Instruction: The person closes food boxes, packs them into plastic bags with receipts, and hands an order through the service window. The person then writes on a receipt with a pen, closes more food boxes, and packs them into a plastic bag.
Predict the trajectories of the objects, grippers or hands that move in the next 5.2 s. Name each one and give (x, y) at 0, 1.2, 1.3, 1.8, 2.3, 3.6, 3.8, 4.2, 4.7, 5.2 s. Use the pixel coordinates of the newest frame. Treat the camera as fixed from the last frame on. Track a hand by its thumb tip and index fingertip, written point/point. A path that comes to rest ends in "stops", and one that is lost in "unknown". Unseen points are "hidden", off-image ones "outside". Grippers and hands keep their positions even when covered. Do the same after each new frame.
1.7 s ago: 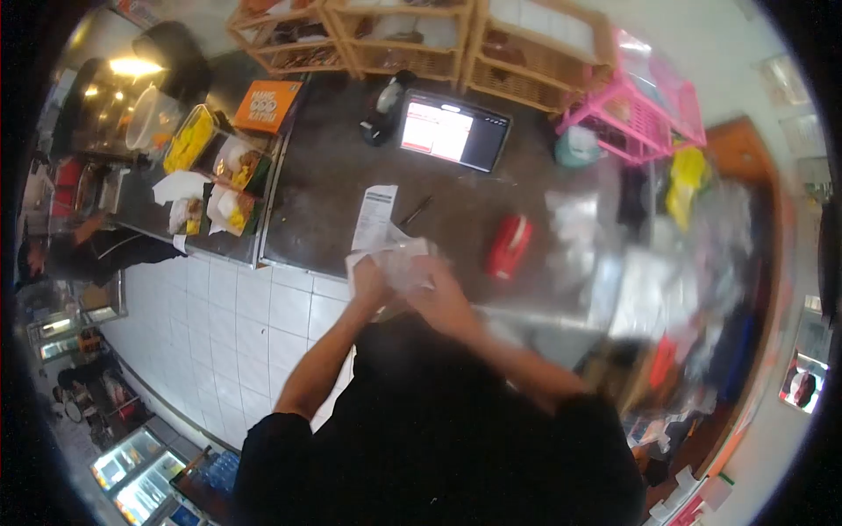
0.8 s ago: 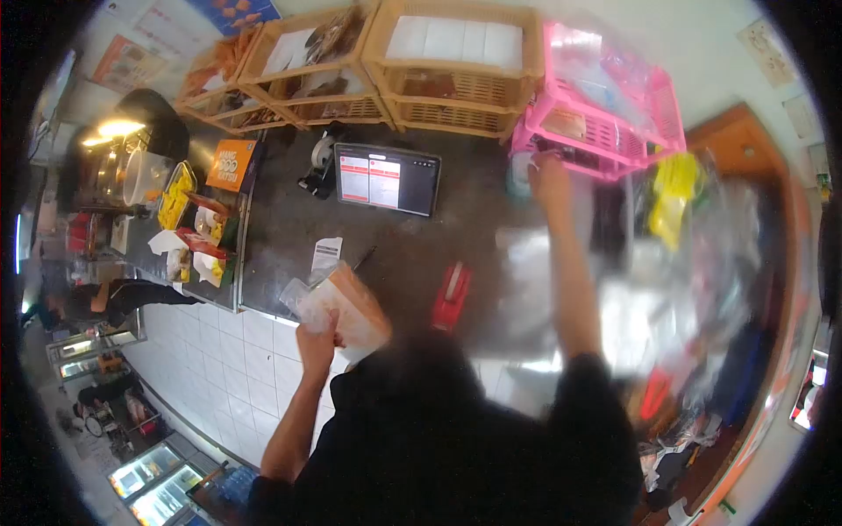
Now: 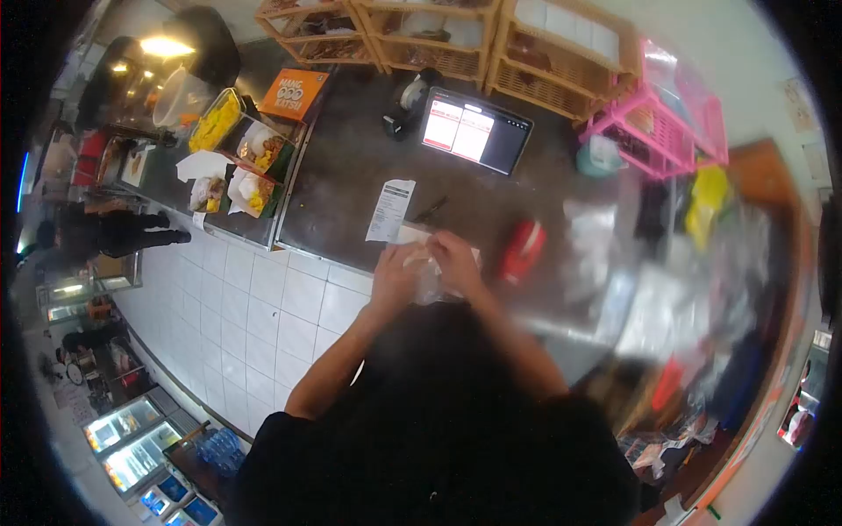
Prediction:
food box in clear plastic bag: (432, 260) (431, 257) (432, 257) (432, 255) (431, 255) (327, 272) (320, 260) (377, 247) (387, 251) (385, 249)
white paper receipt: (391, 210) (391, 210) (391, 210) (391, 210) (391, 210) (388, 208) (382, 199) (415, 252) (417, 252) (419, 246)
left hand: (418, 270)/(420, 258) (415, 258)/(415, 249) (415, 259)/(416, 249) (416, 259)/(417, 247) (415, 256)/(416, 248) (301, 279)/(296, 266) (302, 269)/(298, 256) (358, 239)/(346, 211) (408, 284)/(415, 257) (414, 288)/(422, 253)
right hand: (435, 246)/(433, 242) (421, 266)/(424, 266) (422, 263)/(423, 262) (427, 258)/(428, 262) (425, 261)/(425, 264) (387, 202)/(401, 199) (382, 210)/(390, 201) (409, 259)/(429, 249) (513, 267)/(514, 270) (480, 284)/(480, 280)

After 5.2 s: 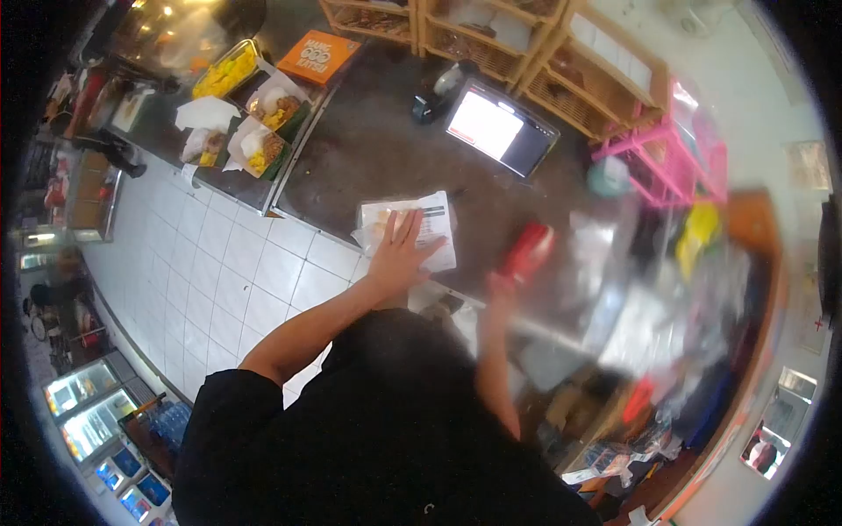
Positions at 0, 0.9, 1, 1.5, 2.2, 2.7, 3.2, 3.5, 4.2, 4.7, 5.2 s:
food box in clear plastic bag: (399, 230) (399, 230) (399, 230) (399, 230) (406, 231) (431, 249) (540, 394) (578, 447) (611, 501) (715, 489) hidden
white paper receipt: (437, 231) (431, 235) (431, 235) (431, 235) (428, 235) (423, 250) hidden hidden hidden hidden hidden
left hand: (429, 273)/(445, 238) (506, 307)/(506, 302) (512, 286)/(517, 295) (519, 284)/(514, 286) (375, 208)/(372, 201) (418, 197)/(414, 195) unknown
right hand: (489, 279)/(488, 275) (532, 274)/(540, 265) (525, 282)/(532, 271) (489, 355)/(483, 352) (455, 236)/(455, 242) (450, 356)/(451, 360) unknown

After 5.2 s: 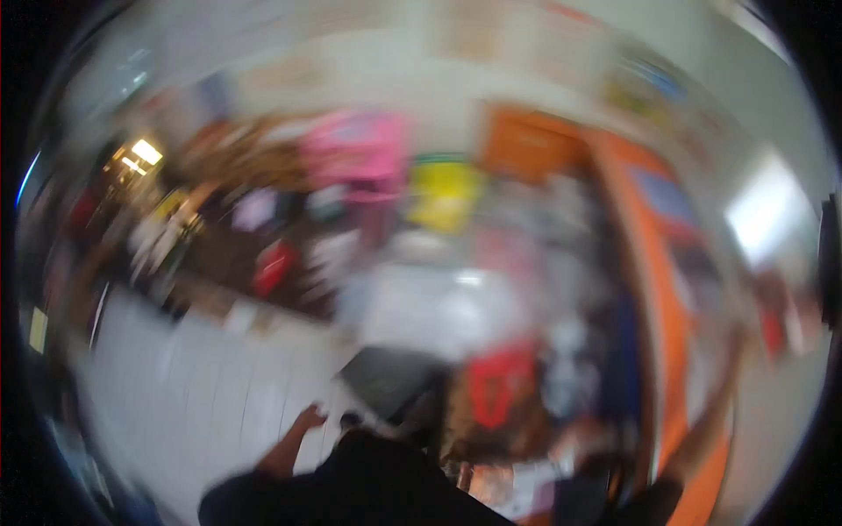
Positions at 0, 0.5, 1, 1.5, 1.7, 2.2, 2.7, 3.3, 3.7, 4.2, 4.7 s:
long white paper receipt: hidden hidden hidden (164, 288) (164, 287) (184, 253) (220, 254) stops
left hand: (325, 412)/(324, 407) (282, 463)/(284, 466) (174, 368)/(177, 370) (151, 268)/(151, 265) (154, 264)/(154, 262) (180, 266)/(184, 260) (207, 261)/(210, 254) (209, 266)/(214, 243) (209, 270)/(214, 243) (208, 271)/(214, 244) (171, 261)/(166, 252)
right hand: (713, 298)/(717, 294) (273, 335)/(274, 328) (225, 257)/(226, 249) (160, 275)/(166, 277) (160, 267)/(163, 271) (175, 252)/(183, 254) (225, 257)/(229, 269) (212, 257)/(214, 256) (214, 257)/(215, 254) (220, 259)/(222, 261) (221, 274)/(226, 278)

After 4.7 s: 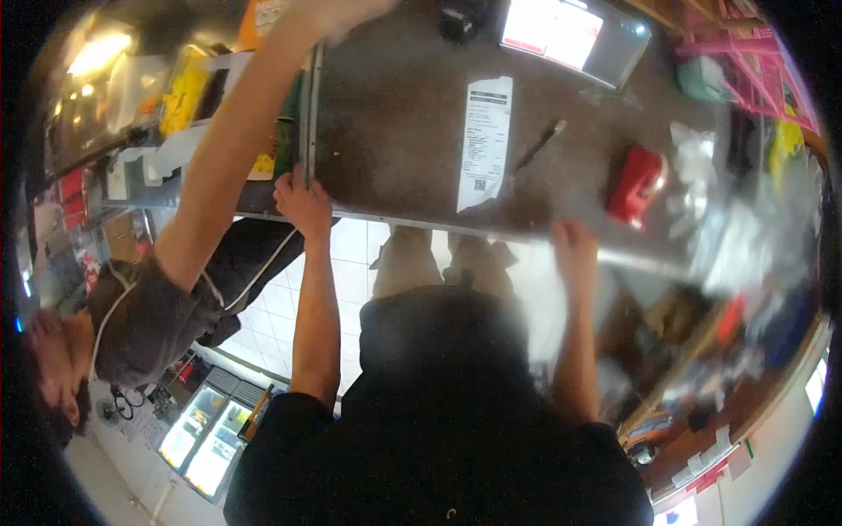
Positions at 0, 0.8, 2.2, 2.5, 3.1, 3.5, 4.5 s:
red cardboard food box: (271, 155) (329, 164) (358, 167) (356, 165) (330, 143) (352, 192) (361, 187)
left hand: (309, 178)/(285, 166) (334, 187)/(331, 180) (313, 182)/(315, 181) (218, 170)/(222, 170) (304, 214)/(312, 191) (334, 206)/(284, 186) (343, 207)/(325, 154)
right hand: (561, 224)/(563, 222) (407, 166)/(413, 164) (400, 159)/(412, 173) (399, 186)/(414, 197) (339, 241)/(334, 219) (399, 212)/(413, 199) (371, 212)/(377, 160)

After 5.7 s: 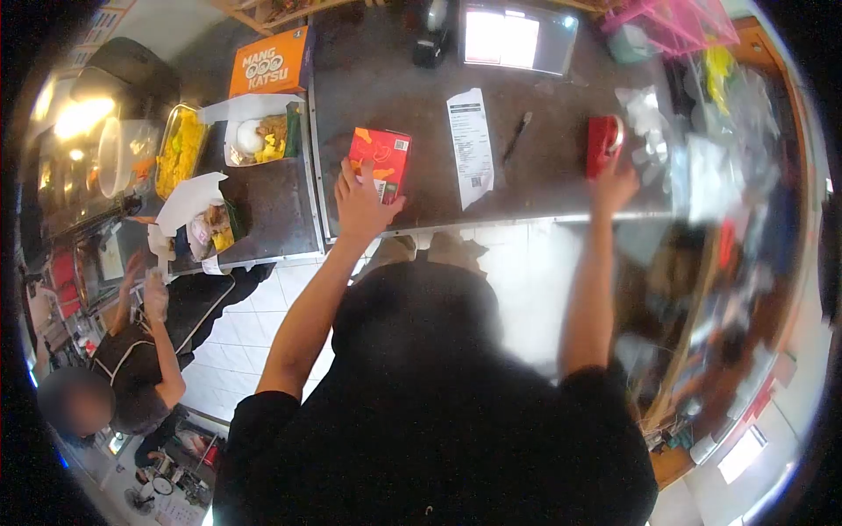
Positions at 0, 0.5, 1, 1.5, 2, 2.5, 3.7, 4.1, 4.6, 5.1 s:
red cardboard food box: (376, 164) (384, 166) (384, 165) (403, 181) (437, 172) (529, 159) stops
red cardboard food box: (261, 138) (261, 138) (261, 138) (261, 138) (261, 138) (258, 138) (369, 182) (371, 198) stops
left hand: (395, 199)/(367, 159) (400, 197)/(377, 163) (395, 192)/(372, 155) (420, 205)/(379, 151) (445, 212)/(413, 139) (292, 160)/(273, 151) (345, 171)/(316, 149) (331, 206)/(320, 192) (335, 203)/(324, 189) (361, 225)/(341, 174)
right hand: (610, 160)/(619, 164) (607, 185)/(609, 180) (393, 183)/(410, 190) (426, 197)/(437, 190) (455, 187)/(450, 164) (552, 176)/(537, 162) (370, 231)/(385, 229) (406, 199)/(418, 183) (398, 192)/(413, 177) (383, 219)/(383, 172)

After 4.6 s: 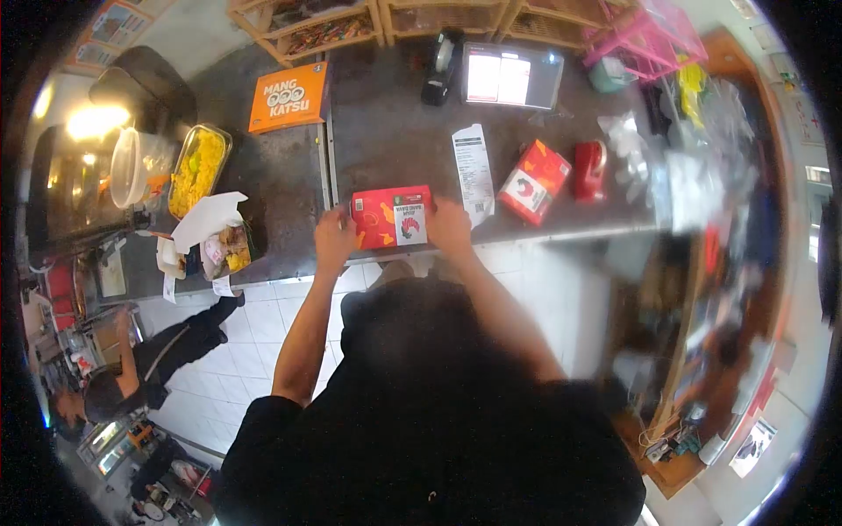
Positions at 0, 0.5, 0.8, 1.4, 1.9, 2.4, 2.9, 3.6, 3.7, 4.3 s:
red cardboard food box: (392, 217) (391, 221) (386, 221) (395, 201) (547, 168) (544, 172) (545, 171) (532, 176) stops
clear plastic bag: hidden hidden hidden hidden hidden hidden (725, 188) (716, 192) (725, 196) (770, 157)
left hand: (359, 226)/(348, 213) (385, 247)/(367, 197) (388, 248)/(368, 192) (418, 218)/(387, 179) (569, 196)/(552, 151) (564, 200)/(561, 151) (576, 200)/(568, 154) (574, 138)/(565, 100) (605, 124)/(601, 86) (773, 163)/(779, 132)
right hand: (421, 216)/(433, 203) (407, 241)/(408, 197) (396, 207)/(400, 185) (595, 182)/(601, 177) (606, 202)/(610, 196) (569, 189)/(574, 197) (708, 190)/(708, 188) (733, 199)/(734, 199) (748, 188)/(748, 189) (778, 133)/(779, 145)

